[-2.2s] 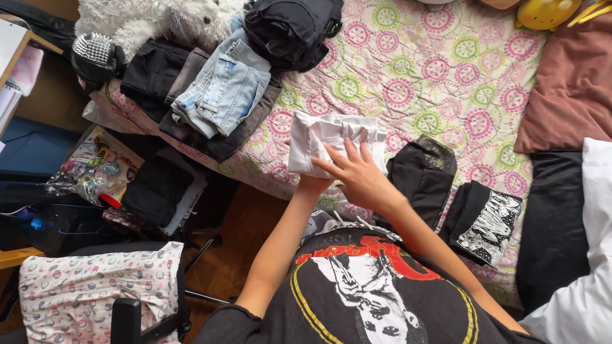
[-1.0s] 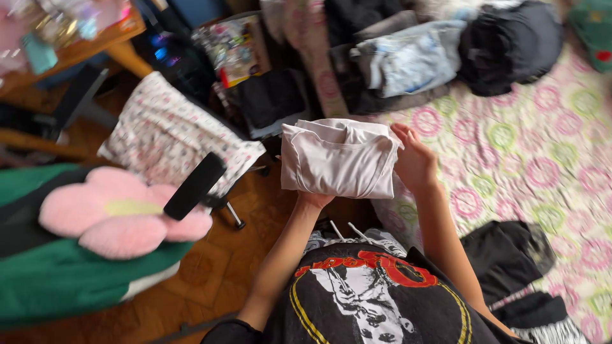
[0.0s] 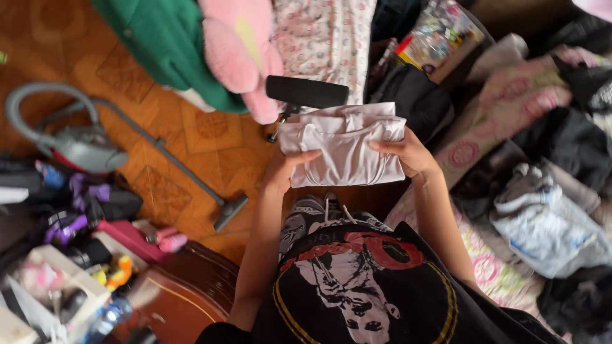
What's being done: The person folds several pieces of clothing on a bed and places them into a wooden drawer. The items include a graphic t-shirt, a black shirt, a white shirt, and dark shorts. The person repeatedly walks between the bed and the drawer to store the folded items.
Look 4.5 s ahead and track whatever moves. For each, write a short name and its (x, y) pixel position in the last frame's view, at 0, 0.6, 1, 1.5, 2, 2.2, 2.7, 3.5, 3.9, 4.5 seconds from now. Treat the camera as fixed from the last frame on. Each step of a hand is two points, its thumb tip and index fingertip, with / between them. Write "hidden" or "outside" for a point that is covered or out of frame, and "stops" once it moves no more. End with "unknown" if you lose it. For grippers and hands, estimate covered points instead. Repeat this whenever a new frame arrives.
folded white shirt: (342, 146) (208, 157) (98, 140) outside outside outside outside outside outside outside
left hand: (324, 155)/(305, 129) (184, 186)/(174, 167) (53, 176)/(50, 164) outside outside outside outside outside outside outside
right hand: (367, 150)/(373, 122) (235, 141)/(227, 127) (122, 123)/(124, 101) outside/(9, 24) outside outside outside outside outside outside

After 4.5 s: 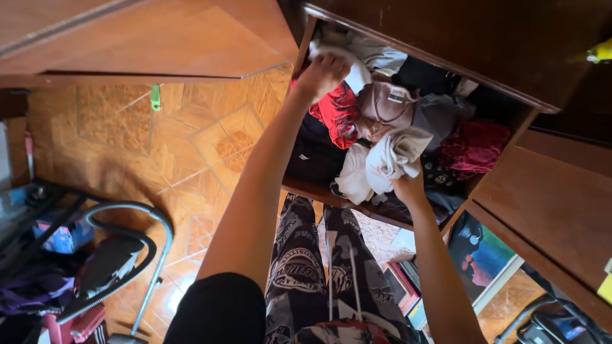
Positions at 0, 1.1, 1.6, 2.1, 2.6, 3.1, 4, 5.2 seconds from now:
folded white shirt: (394, 158) (366, 139) (333, 127) (336, 122) (346, 118) (349, 117) (320, 137) (338, 110)
red printed garment: (335, 113) (329, 121) (255, 141) (255, 141) (255, 141) (297, 125) (285, 117) (336, 138)
left hand: (337, 73)/(344, 63) (327, 103)/(333, 105) (331, 161)/(325, 144) (328, 130)/(312, 146) (317, 139)/(316, 135) (318, 114)/(318, 116) (314, 122)/(314, 122) (321, 117)/(325, 126)
right hand: (382, 169)/(389, 150) (355, 155)/(359, 140) (332, 142)/(331, 119) (327, 131)/(327, 108) (336, 121)/(339, 102) (341, 122)/(342, 107) (318, 151)/(321, 120) (312, 120)/(308, 99)

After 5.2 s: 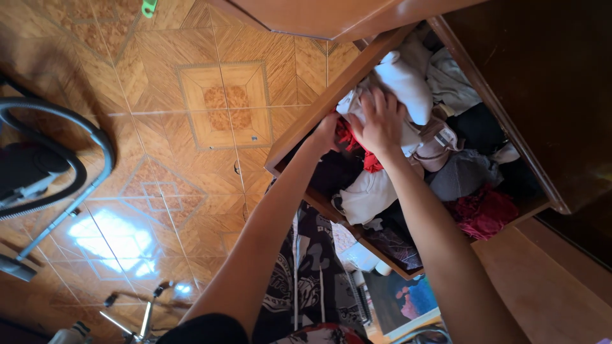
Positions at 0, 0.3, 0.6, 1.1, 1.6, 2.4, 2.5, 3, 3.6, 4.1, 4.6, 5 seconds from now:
folded white shirt: (382, 118) (376, 114) (368, 114) (376, 115) (380, 99) (375, 100) (377, 102) (385, 106) (385, 106) hidden hidden hidden
rolled white garment: (405, 86) (405, 86) (405, 86) (402, 69) (413, 76) (413, 76) (413, 76) (413, 76) (413, 76) hidden hidden hidden
red printed garment: (354, 141) (352, 135) (359, 127) (359, 127) (359, 127) (359, 127) (359, 127) (359, 127) (359, 127) hidden hidden hidden
left hand: (343, 111)/(340, 121) (343, 112)/(336, 122) (358, 94)/(348, 112) (367, 64)/(353, 90) (374, 73)/(350, 97) (377, 75)/(342, 88) (372, 82)/(341, 102) (285, 155)/(295, 165) outside outside outside outside
right hand: (350, 116)/(361, 94) (352, 106)/(367, 83) (381, 93)/(379, 76) (386, 82)/(384, 65) (367, 131)/(394, 93) (375, 147)/(396, 96) (378, 153)/(399, 107) (388, 209)/(408, 199) outside outside outside outside

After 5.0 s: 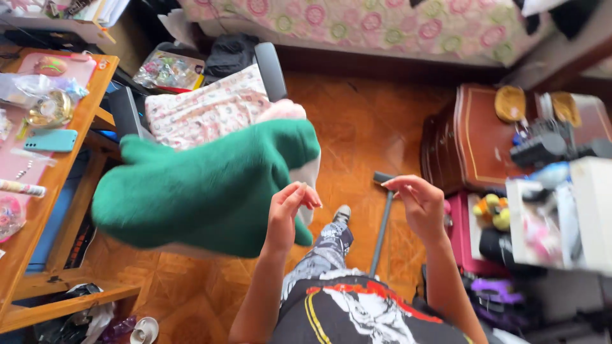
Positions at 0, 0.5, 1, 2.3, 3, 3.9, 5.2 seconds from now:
folded dark shorts: hidden hidden hidden outside outside outside (357, 7)
left hand: (302, 183)/(314, 203) (353, 3)/(362, 22) outside outside outside outside (346, 2)/(340, 8)
right hand: (399, 184)/(389, 184) (435, 6)/(427, 3) outside outside outside outside (371, 2)/(374, 6)

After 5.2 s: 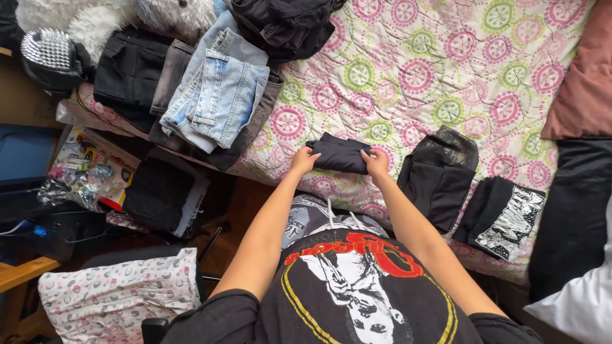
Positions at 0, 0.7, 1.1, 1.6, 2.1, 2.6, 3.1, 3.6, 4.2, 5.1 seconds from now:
folded dark shorts: (339, 155) (323, 156) (287, 157) (254, 214) outside outside outside outside outside outside
left hand: (322, 154)/(315, 151) (317, 146)/(310, 149) (251, 144)/(255, 149) (243, 210)/(254, 201) outside outside outside outside outside outside
right hand: (363, 150)/(368, 149) (334, 163)/(326, 145) (293, 152)/(293, 144) (266, 202)/(260, 183) outside/(227, 332) outside outside outside outside outside

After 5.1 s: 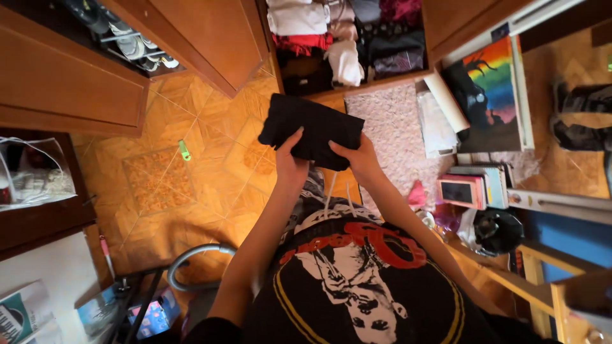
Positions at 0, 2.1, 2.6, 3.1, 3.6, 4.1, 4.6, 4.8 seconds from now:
folded dark shorts: (312, 131) (310, 68) (310, 68) (310, 68) hidden hidden hidden hidden
left hand: (299, 124)/(300, 124) (290, 75)/(286, 79) (363, 49)/(366, 49) (408, 243)/(411, 243) outside outside outside outside
right hand: (325, 145)/(339, 131) (318, 92)/(322, 86) (417, 85)/(419, 84) (394, 296)/(396, 294) outside outside outside outside

